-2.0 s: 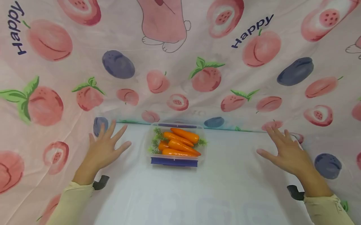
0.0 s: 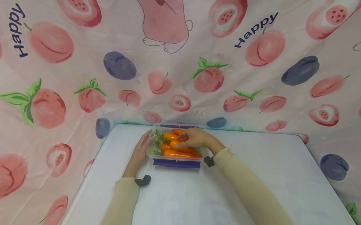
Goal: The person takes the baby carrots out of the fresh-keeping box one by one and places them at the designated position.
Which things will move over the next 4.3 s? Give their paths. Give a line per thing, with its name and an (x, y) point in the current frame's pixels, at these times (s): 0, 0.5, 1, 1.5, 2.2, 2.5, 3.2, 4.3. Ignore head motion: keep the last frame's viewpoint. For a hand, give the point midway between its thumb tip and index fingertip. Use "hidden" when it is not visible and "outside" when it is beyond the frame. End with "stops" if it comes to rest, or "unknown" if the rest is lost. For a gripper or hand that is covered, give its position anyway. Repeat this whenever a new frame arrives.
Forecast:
orange toy carrot with green top: (184, 147) (182, 147) (181, 146) (183, 141) (198, 129) (203, 129) (216, 135) (217, 147)
right hand: (177, 143) (175, 143) (175, 143) (178, 138) (196, 121) (203, 120) (217, 126) (219, 138)

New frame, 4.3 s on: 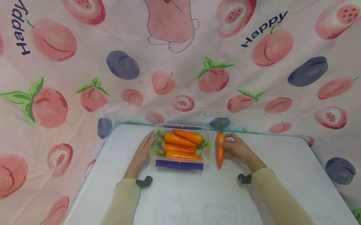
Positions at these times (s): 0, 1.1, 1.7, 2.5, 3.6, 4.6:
orange toy carrot with green top: (221, 149) (217, 150) (215, 150) (214, 145) stops
right hand: (222, 140) (219, 143) (220, 144) (223, 139) (197, 133) (172, 147)

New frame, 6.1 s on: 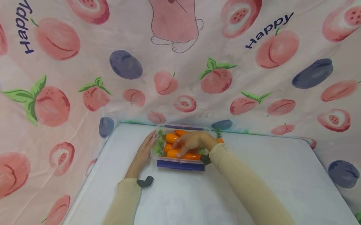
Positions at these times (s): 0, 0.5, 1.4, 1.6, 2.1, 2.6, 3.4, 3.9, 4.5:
orange toy carrot with green top: (183, 154) (184, 154) (190, 150) (192, 148) (199, 142) (204, 138) (218, 134) (229, 138) (233, 145)
right hand: (175, 153) (176, 152) (183, 145) (185, 142) (193, 135) (199, 129) (217, 123) (229, 126) (235, 134)

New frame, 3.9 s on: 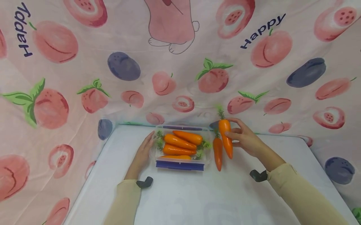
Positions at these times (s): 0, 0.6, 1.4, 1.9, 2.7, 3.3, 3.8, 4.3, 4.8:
orange toy carrot with green top: (227, 137) (229, 143) (225, 147) (227, 151) stops
right hand: (226, 126) (232, 133) (228, 139) (229, 142) (228, 143) (228, 144) (231, 143) (233, 138) (224, 134)

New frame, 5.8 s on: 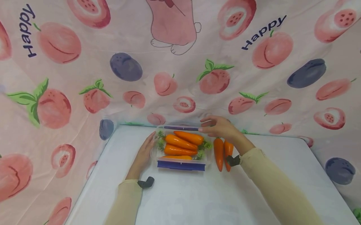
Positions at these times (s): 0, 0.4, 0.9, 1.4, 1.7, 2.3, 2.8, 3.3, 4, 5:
orange toy carrot with green top: (190, 137) (190, 137) (190, 137) (188, 138) (188, 138) (188, 138) (190, 136) (197, 131) (212, 130) (242, 135)
right hand: (200, 126) (193, 129) (188, 131) (185, 135) (185, 136) (186, 136) (191, 134) (199, 131) (216, 130) (251, 126)

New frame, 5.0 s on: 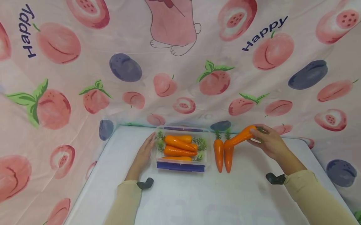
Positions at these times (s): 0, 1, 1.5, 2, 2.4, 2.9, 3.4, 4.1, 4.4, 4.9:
orange toy carrot with green top: (242, 136) (248, 151) (241, 153) (240, 155) stops
right hand: (251, 128) (248, 137) (243, 139) (241, 141) (238, 142) (238, 144) (239, 144) (243, 140) (235, 137) (214, 131)

